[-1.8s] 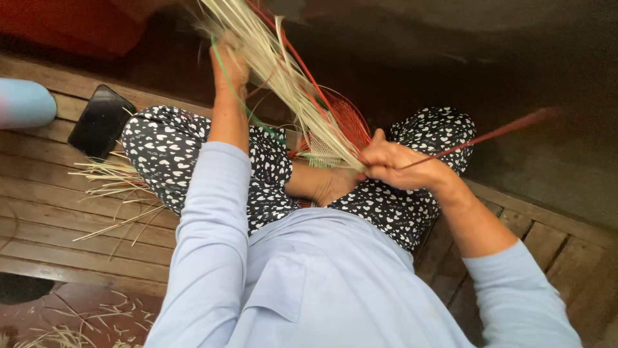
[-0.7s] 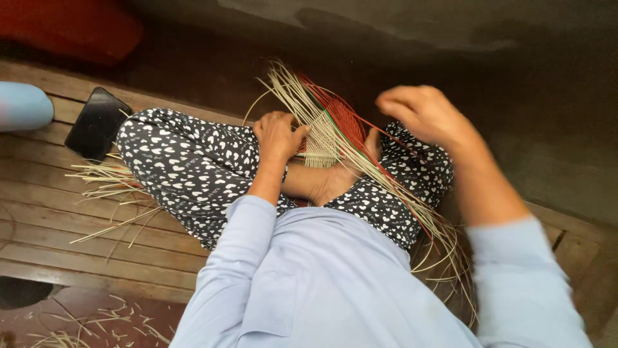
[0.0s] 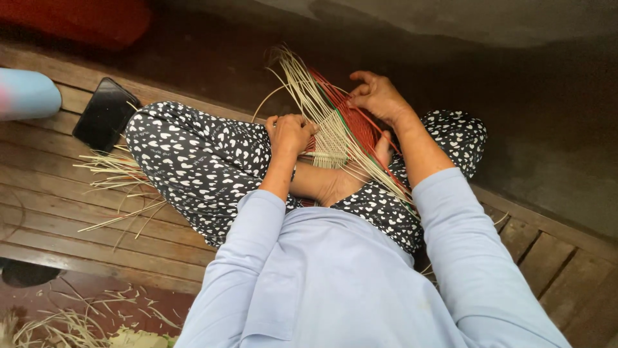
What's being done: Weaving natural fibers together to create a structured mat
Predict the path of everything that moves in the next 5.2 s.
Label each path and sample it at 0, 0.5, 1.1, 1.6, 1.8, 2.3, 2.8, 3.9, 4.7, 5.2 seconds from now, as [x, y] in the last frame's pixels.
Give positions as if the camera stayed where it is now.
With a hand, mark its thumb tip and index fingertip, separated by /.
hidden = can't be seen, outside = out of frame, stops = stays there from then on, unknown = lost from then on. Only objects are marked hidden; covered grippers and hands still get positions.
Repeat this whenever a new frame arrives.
left hand: [315, 128]/[309, 131] [311, 124]/[304, 123] [370, 141]/[370, 126] [346, 96]/[349, 98] [340, 80]/[344, 76] [355, 73]/[332, 87] [345, 89]/[331, 94] [344, 72]/[329, 79] [370, 48]/[374, 48] [343, 70]/[327, 82]
right hand: [349, 103]/[349, 78] [348, 103]/[341, 91] [348, 55]/[347, 47] [343, 85]/[337, 84] [349, 82]/[348, 86] [350, 83]/[349, 92] [344, 93]/[336, 94] [346, 90]/[339, 90] [340, 82]/[344, 81] [345, 87]/[341, 87]

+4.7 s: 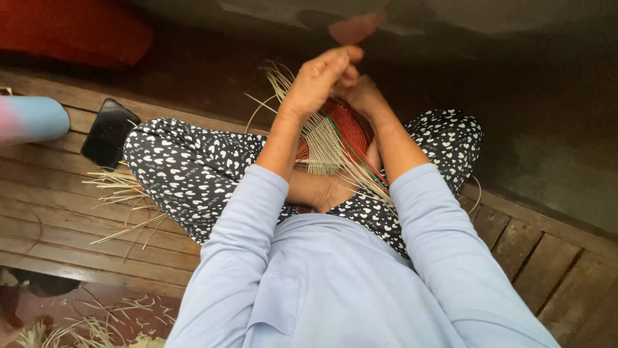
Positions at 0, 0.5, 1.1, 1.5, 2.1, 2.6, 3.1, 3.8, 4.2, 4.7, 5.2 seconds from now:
left hand: [349, 59]/[357, 58] [333, 79]/[318, 91] [360, 81]/[361, 80] [345, 77]/[332, 96] [333, 99]/[322, 103] [216, 101]/[215, 98] [329, 113]/[324, 116] [299, 140]/[303, 145] [297, 139]/[305, 140] [291, 136]/[294, 139] [193, 108]/[189, 98]
right hand: [331, 91]/[335, 90] [336, 96]/[333, 96] [337, 94]/[333, 89] [344, 85]/[340, 89] [335, 92]/[333, 98] [337, 106]/[333, 102] [336, 105]/[335, 102] [331, 107]/[331, 92] [333, 104]/[330, 90] [342, 102]/[339, 96] [347, 99]/[345, 95]

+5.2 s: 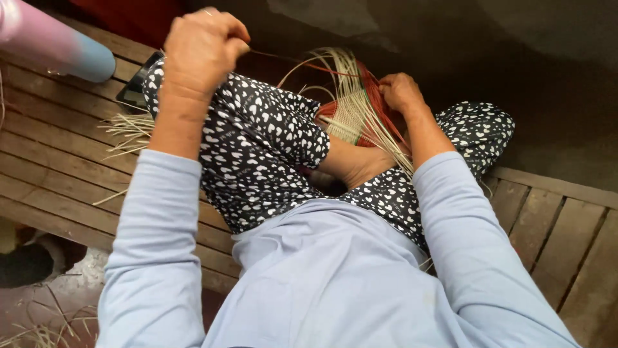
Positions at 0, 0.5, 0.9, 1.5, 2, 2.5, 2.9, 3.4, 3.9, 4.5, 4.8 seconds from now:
partly woven red and cream fiber mat: [353, 114] [355, 112] [361, 120] [360, 122] [357, 124] [361, 123] stops
left hand: [249, 49]/[247, 38] [300, 157]/[307, 112] [286, 67]/[292, 59] [319, 94]/[323, 89] [316, 91]/[316, 88] [322, 85]/[326, 85] [361, 108]/[346, 104] [346, 108]/[341, 110] [345, 109]/[343, 111] [343, 109]/[343, 109] [338, 100]/[339, 99]
right hand: [380, 88]/[377, 86] [386, 101]/[381, 102] [392, 110]/[389, 112] [388, 102]/[383, 96] [386, 103]/[384, 100] [391, 104]/[389, 104] [391, 102]/[390, 101] [403, 98]/[396, 99] [399, 100]/[393, 103] [393, 105]/[390, 101] [392, 105]/[389, 104]

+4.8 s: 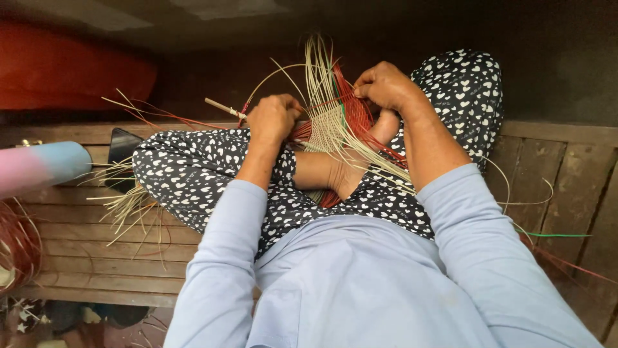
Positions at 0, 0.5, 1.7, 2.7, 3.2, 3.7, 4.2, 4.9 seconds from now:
partly woven red and cream fiber mat: [334, 124] [333, 123] [336, 124] [334, 126] [334, 125] [335, 127] [337, 127] [311, 130]
left hand: [298, 112]/[299, 110] [290, 106]/[294, 105] [175, 124]/[173, 119] [266, 134]/[264, 123] [280, 121]/[274, 118] [224, 142]/[217, 145] [169, 167]/[167, 173] [294, 97]/[296, 97]
right hand: [357, 93]/[354, 93] [356, 92]/[354, 92] [356, 91]/[352, 90] [354, 93]/[353, 91] [354, 95]/[352, 95] [353, 92]/[352, 93] [357, 97]/[354, 94] [302, 126]/[302, 127]

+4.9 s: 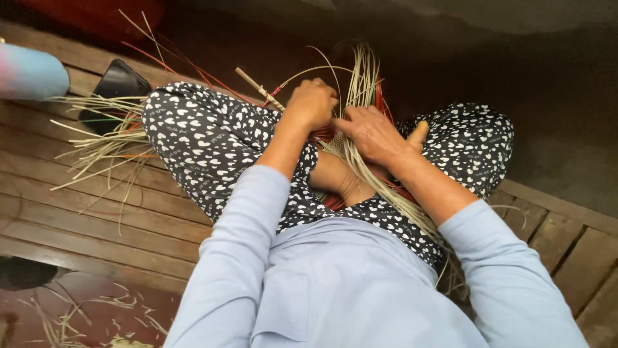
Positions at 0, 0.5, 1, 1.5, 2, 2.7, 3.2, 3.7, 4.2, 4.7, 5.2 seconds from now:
partly woven red and cream fiber mat: [345, 137] [357, 137] [359, 137] [351, 137] [349, 138] [348, 140] [345, 141] [349, 138] [347, 140] [350, 139] [346, 143]
left hand: [334, 101]/[332, 101] [342, 117]/[342, 115] [342, 119]/[339, 116] [340, 118]/[337, 114] [340, 118]/[333, 112] [336, 112]/[332, 107] [333, 107]/[330, 106] [341, 117]/[336, 114] [336, 111]/[332, 107] [345, 113]/[338, 113] [341, 109]/[335, 108]
right hand: [345, 131]/[341, 132] [363, 40]/[361, 44] [381, 121]/[378, 102] [360, 125]/[362, 120] [352, 123]/[359, 120] [344, 125]/[353, 122] [339, 130]/[345, 126] [341, 113]/[348, 114] [340, 125]/[347, 123] [343, 108]/[349, 111] [346, 130]/[349, 126]

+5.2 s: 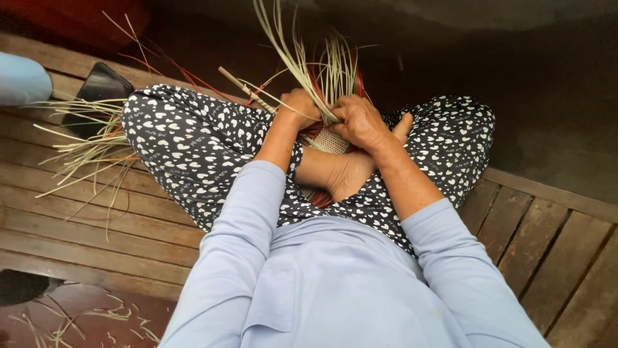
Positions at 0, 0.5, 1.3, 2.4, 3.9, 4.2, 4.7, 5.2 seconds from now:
left hand: [326, 104]/[321, 104] [319, 112]/[312, 111] [332, 115]/[319, 107] [329, 112]/[320, 109] [336, 115]/[329, 110] [339, 106]/[330, 106] [347, 115]/[340, 111] [336, 113]/[328, 112]
right hand: [331, 125]/[334, 122] [330, 119]/[335, 115] [336, 115]/[340, 114] [334, 115]/[345, 116] [342, 115]/[353, 114] [338, 108]/[350, 107] [343, 107]/[356, 107] [344, 123]/[358, 120]

